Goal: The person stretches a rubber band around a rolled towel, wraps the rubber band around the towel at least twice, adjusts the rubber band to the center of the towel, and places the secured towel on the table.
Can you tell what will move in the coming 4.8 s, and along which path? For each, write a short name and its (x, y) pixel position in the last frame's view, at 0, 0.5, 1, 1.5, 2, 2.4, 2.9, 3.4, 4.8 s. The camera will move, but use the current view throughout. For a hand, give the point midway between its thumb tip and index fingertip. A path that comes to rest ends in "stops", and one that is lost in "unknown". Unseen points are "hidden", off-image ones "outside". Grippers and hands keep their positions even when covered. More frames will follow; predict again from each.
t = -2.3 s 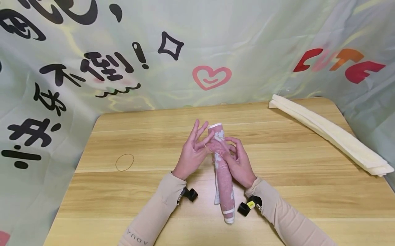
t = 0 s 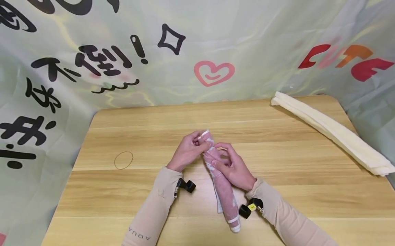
thin rubber band: (210, 153) (210, 154) (210, 154) (211, 154) (210, 153) (210, 153) (211, 150) (211, 150) (214, 146)
left hand: (213, 138) (215, 142) (217, 144) (217, 143) (215, 147) (216, 143) (209, 136) (210, 151) (211, 148)
right hand: (216, 155) (214, 158) (215, 157) (213, 159) (214, 159) (215, 158) (217, 152) (219, 151) (228, 147)

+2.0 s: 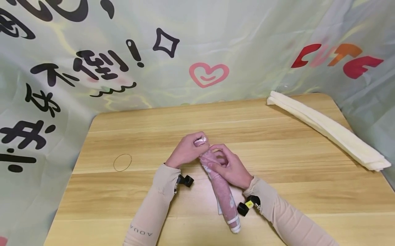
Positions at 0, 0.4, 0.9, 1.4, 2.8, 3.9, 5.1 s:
pink floral rolled towel: (219, 183) (219, 183) (220, 180) (220, 179) (224, 177) (226, 175) (227, 173)
thin rubber band: (207, 153) (208, 152) (208, 150) (208, 150) (211, 146) (219, 149) (215, 143)
left hand: (212, 146) (213, 143) (206, 136) (207, 151) (208, 148) (222, 164) (202, 132)
right hand: (211, 159) (212, 157) (214, 152) (216, 151) (224, 147) (227, 145) (232, 143)

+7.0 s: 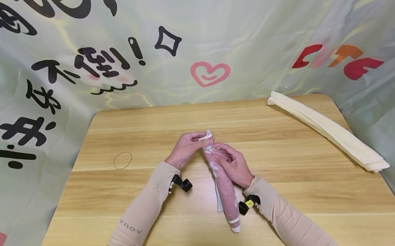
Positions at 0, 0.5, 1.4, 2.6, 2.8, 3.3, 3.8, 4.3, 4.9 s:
pink floral rolled towel: (223, 181) (223, 185) (222, 187) (224, 188) (221, 192) (221, 189) (212, 194) (215, 194) (216, 191)
right hand: (218, 152) (213, 156) (212, 159) (215, 152) (216, 155) (217, 155) (218, 157) (220, 160) (218, 156)

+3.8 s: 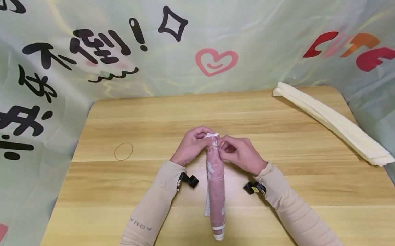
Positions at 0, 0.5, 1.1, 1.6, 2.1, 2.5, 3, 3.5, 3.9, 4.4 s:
pink floral rolled towel: (216, 187) (219, 186) (220, 183) (222, 183) (218, 181) (213, 175) (209, 170) (211, 164) (211, 164) (213, 160)
thin rubber band: (216, 146) (217, 147) (217, 146) (217, 147) (214, 151) (208, 157) (204, 161) (207, 158) (208, 157) (210, 155)
left hand: (218, 137) (218, 137) (216, 135) (217, 135) (214, 132) (207, 128) (201, 124) (199, 122) (199, 121) (196, 119)
right hand: (222, 149) (225, 152) (222, 148) (223, 153) (221, 162) (217, 169) (217, 174) (218, 171) (215, 167) (214, 165)

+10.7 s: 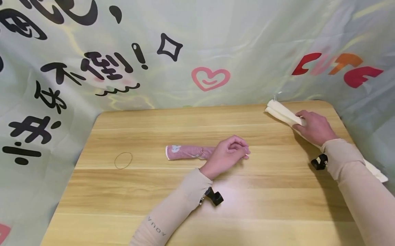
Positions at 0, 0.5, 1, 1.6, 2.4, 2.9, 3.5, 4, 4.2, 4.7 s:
cream rolled towel: (325, 141) (314, 153) (302, 162) (290, 176) (256, 190) (223, 194) (209, 197) (208, 194) (208, 194) (209, 191)
left hand: (252, 149) (264, 159) (263, 155) (260, 147) (245, 150) (222, 146) (208, 150) stops
right hand: (299, 121) (294, 129) (290, 135) (281, 147) (247, 161) (228, 158) (213, 154) (208, 154) stops

